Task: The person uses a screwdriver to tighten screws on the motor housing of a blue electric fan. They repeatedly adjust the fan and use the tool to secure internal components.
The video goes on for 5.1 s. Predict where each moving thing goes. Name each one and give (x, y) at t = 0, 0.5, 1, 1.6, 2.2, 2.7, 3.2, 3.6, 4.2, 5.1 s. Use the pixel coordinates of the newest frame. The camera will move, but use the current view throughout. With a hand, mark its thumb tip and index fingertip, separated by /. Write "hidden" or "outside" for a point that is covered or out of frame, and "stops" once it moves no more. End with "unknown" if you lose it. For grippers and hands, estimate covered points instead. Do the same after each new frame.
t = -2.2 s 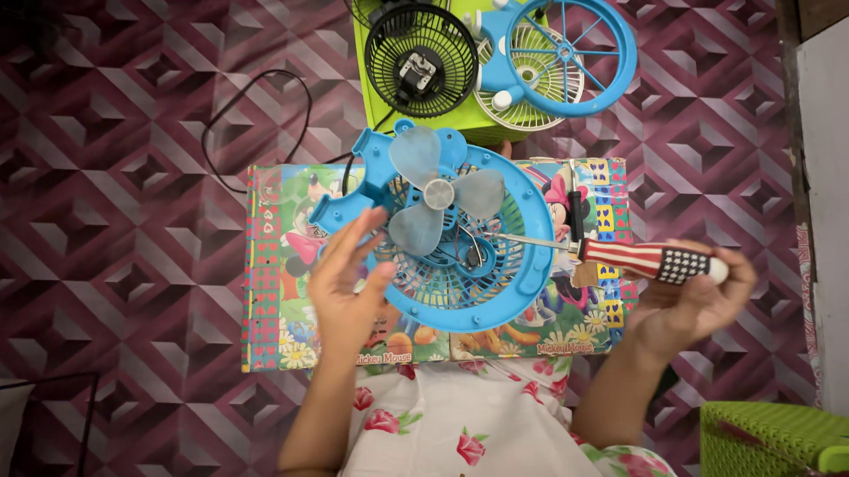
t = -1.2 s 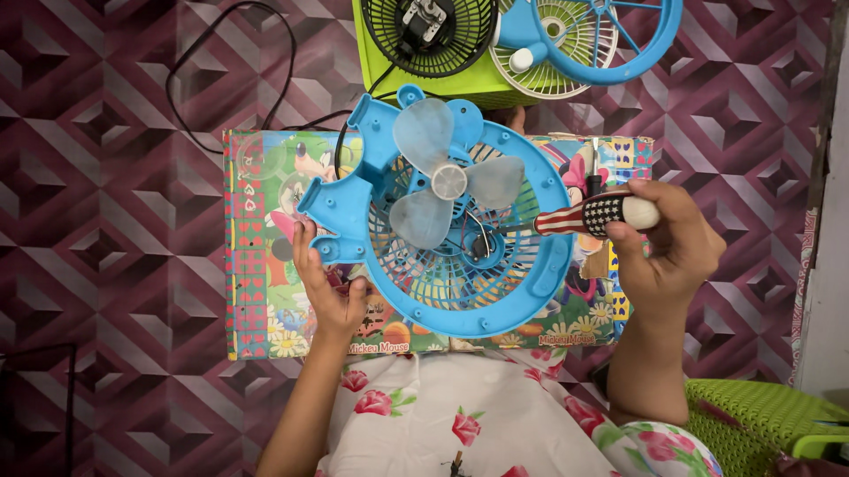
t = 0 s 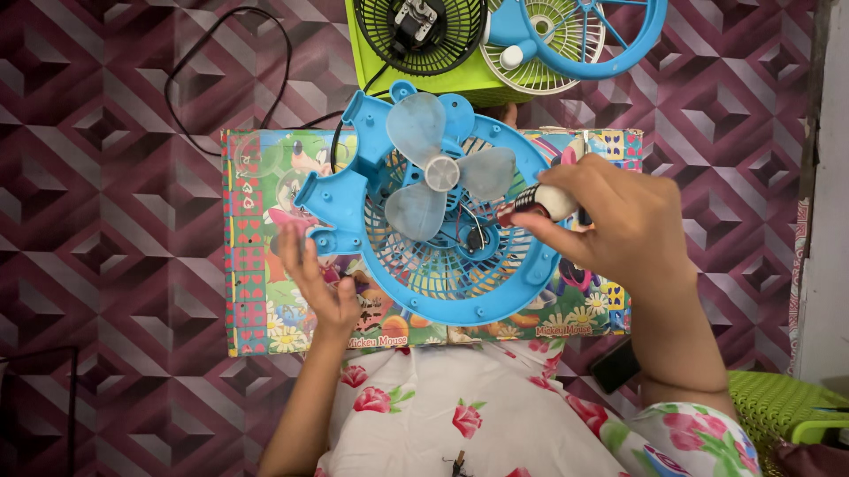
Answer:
flag-patterned screwdriver: (533, 204) (537, 189) (536, 189) (530, 190) (534, 183) (532, 199) (532, 200) (530, 185) (522, 191) (527, 204)
left hand: (350, 276)/(307, 237) (535, 227)/(522, 112) (538, 237)/(538, 109) (540, 235)/(537, 106) (535, 222)/(533, 96) (516, 215)/(539, 92) (520, 221)/(529, 97) (529, 225)/(531, 101) (524, 220)/(537, 92) (510, 222)/(533, 99)
right hand: (515, 220)/(552, 183) (501, 178)/(567, 176) (536, 213)/(533, 158) (528, 213)/(538, 166) (531, 203)/(547, 167) (552, 227)/(529, 175) (534, 228)/(551, 181) (520, 209)/(553, 172) (521, 220)/(552, 182) (518, 227)/(530, 186)

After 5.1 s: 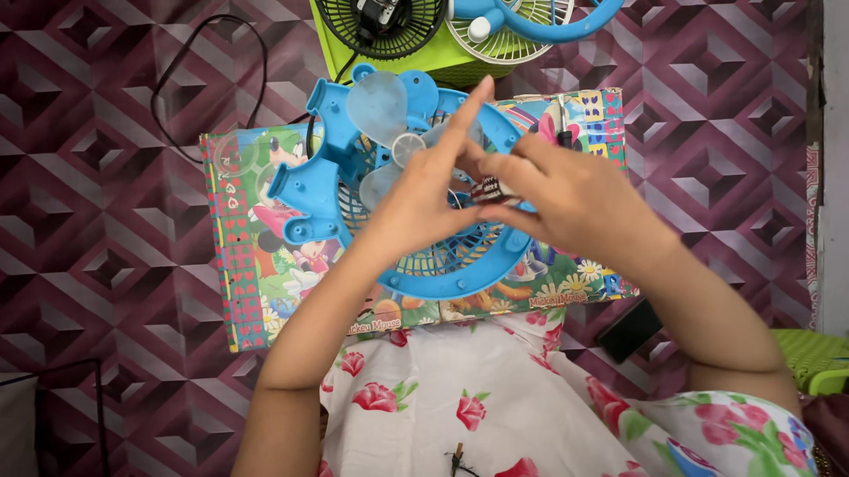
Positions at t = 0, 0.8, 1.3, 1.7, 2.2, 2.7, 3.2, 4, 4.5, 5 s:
flag-patterned screwdriver: (491, 191) (520, 152) (579, 148) (581, 166) (571, 176) (565, 177) (557, 174) (595, 181) (593, 166) (587, 165)
left hand: (484, 209)/(484, 82) (436, 197)/(476, 124) (424, 245)/(444, 216) (421, 267)/(435, 242) (417, 267)/(438, 226) (421, 276)/(442, 239) (428, 271)/(447, 228) (431, 227)/(432, 221) (426, 237)/(430, 216) (436, 246)/(442, 205)
right hand: (486, 214)/(490, 172) (514, 177)/(513, 130) (590, 167)/(623, 111) (602, 177)/(629, 127) (594, 181)/(620, 138) (585, 186)/(604, 143) (576, 180)/(595, 139) (626, 181)/(661, 137) (618, 169)/(655, 126) (610, 172)/(642, 122)

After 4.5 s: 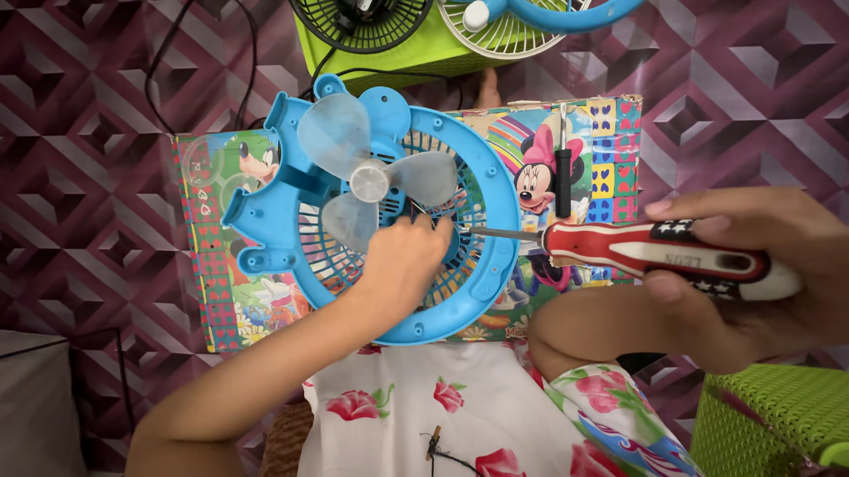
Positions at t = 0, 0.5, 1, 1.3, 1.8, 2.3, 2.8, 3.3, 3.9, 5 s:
flag-patterned screwdriver: (630, 248) (622, 243) (572, 228) (510, 212) (484, 191) (474, 190) (468, 213) (459, 225) (486, 221) (471, 229)
left hand: (430, 253)/(435, 232) (439, 266)/(448, 223) (432, 258)/(442, 234) (416, 282)/(435, 262) (424, 283)/(440, 263) (426, 282)/(439, 262) (424, 281)/(440, 258) (448, 257)/(453, 219) (479, 244)/(442, 140) (474, 245)/(469, 138)
right hand: (664, 258)/(733, 216) (653, 257)/(715, 204) (575, 235)/(621, 197) (492, 221)/(516, 186) (465, 204)/(479, 172) (460, 202)/(467, 172) (461, 236)/(450, 192) (425, 239)/(449, 194) (475, 254)/(485, 188) (502, 267)/(484, 206)

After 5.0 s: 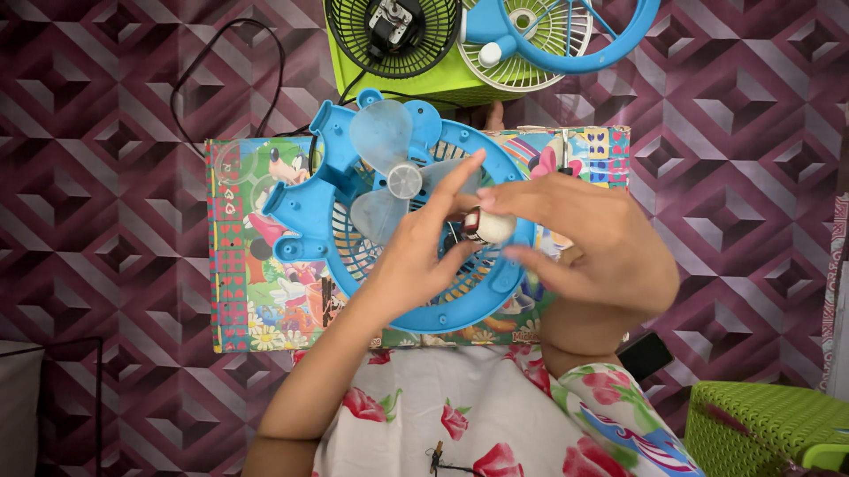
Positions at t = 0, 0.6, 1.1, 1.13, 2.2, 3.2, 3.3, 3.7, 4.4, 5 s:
left hand: (477, 250)/(481, 151) (482, 244)/(448, 138) (478, 239)/(456, 135) (480, 239)/(455, 135) (478, 237)/(466, 130) (476, 231)/(454, 130) (480, 238)/(455, 133) (475, 238)/(466, 143) (479, 244)/(464, 145) (478, 245)/(468, 151)
right hand: (507, 261)/(496, 201) (501, 253)/(485, 203) (487, 252)/(479, 194) (488, 249)/(479, 193) (489, 244)/(469, 192) (487, 251)/(466, 204) (488, 237)/(467, 203) (479, 250)/(474, 193) (479, 244)/(479, 195) (503, 248)/(486, 196)

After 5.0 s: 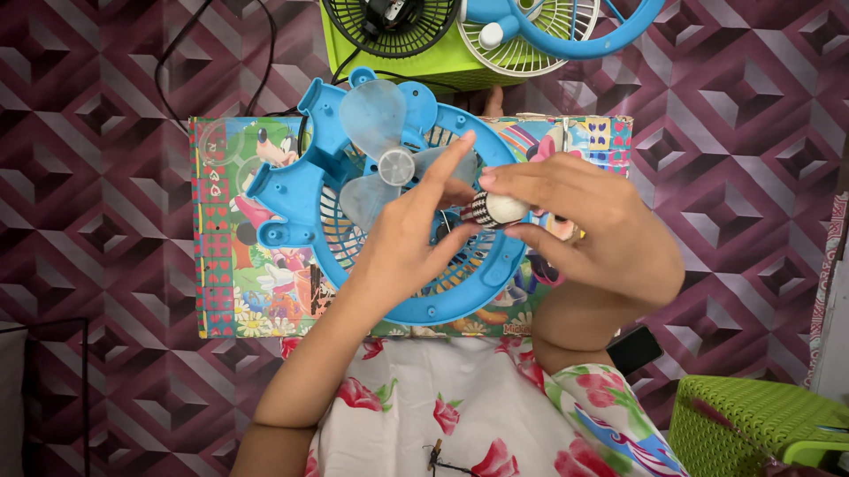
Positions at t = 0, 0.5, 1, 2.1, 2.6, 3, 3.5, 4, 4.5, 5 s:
flag-patterned screwdriver: (491, 208) (478, 207) (464, 199) (472, 199) (560, 204) (767, 300) (569, 223) hidden hidden hidden
blue fan housing with grille: (406, 213) (406, 213) (406, 213) (406, 213) (406, 213) (414, 228) (402, 235) (423, 215) (410, 222) (410, 224)
translucent fan blades with motor: (395, 166) (395, 166) (395, 166) (395, 166) (395, 166) (395, 166) (395, 166) (411, 172) (372, 211) (387, 181)
left hand: (474, 235)/(468, 135) (473, 239)/(480, 146) (473, 223)/(450, 120) (486, 226)/(454, 123) (394, 238)/(353, 172) (273, 258)/(252, 243) (286, 275)/(277, 266) (296, 275)/(267, 254) (292, 302)/(278, 252) (293, 299)/(279, 249)
right hand: (501, 239)/(486, 184) (450, 228)/(501, 194) (475, 238)/(479, 170) (454, 234)/(464, 169) (536, 225)/(596, 166) outside (557, 256)/(584, 262) (511, 267)/(525, 249) (517, 279)/(497, 265) (382, 218)/(319, 195)

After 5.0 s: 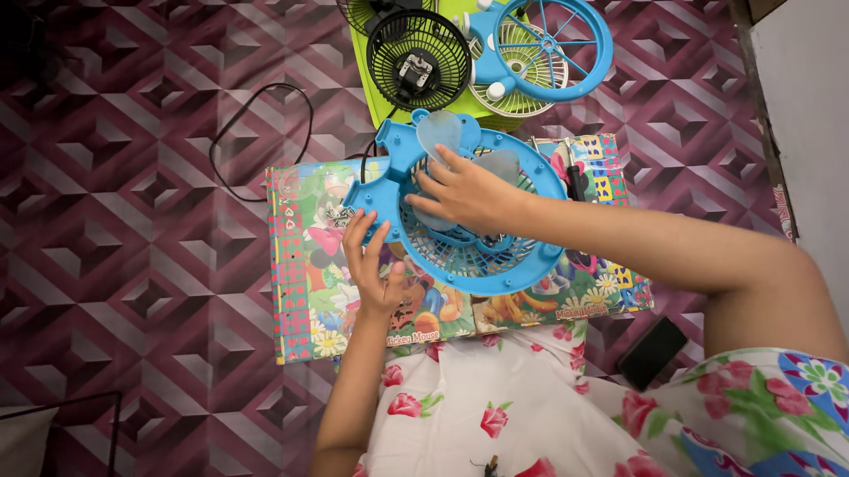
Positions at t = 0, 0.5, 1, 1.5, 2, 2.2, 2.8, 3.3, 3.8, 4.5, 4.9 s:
blue fan housing with grille: (467, 212) (469, 210) (469, 210) (477, 209) (489, 204) stops
translucent fan blades with motor: (454, 175) (453, 170) (465, 165) (503, 177) (489, 180) (485, 185) (483, 193) (480, 199) (476, 202) (481, 205) (480, 198)
left hand: (399, 259)/(386, 223) (399, 257)/(389, 221) (404, 249)/(389, 223) (411, 262)/(403, 243) (432, 266)/(433, 251) (436, 262)/(439, 249) (431, 262)/(434, 248) stops
right hand: (449, 207)/(406, 193) (447, 180)/(415, 176) (490, 190)/(446, 156) (508, 202)/(500, 144) (485, 209)/(498, 162) (478, 214)/(488, 165) (477, 221)/(491, 178) (475, 228)/(481, 176) (471, 232)/(480, 178) (482, 229)/(481, 179) (480, 225)/(476, 172)

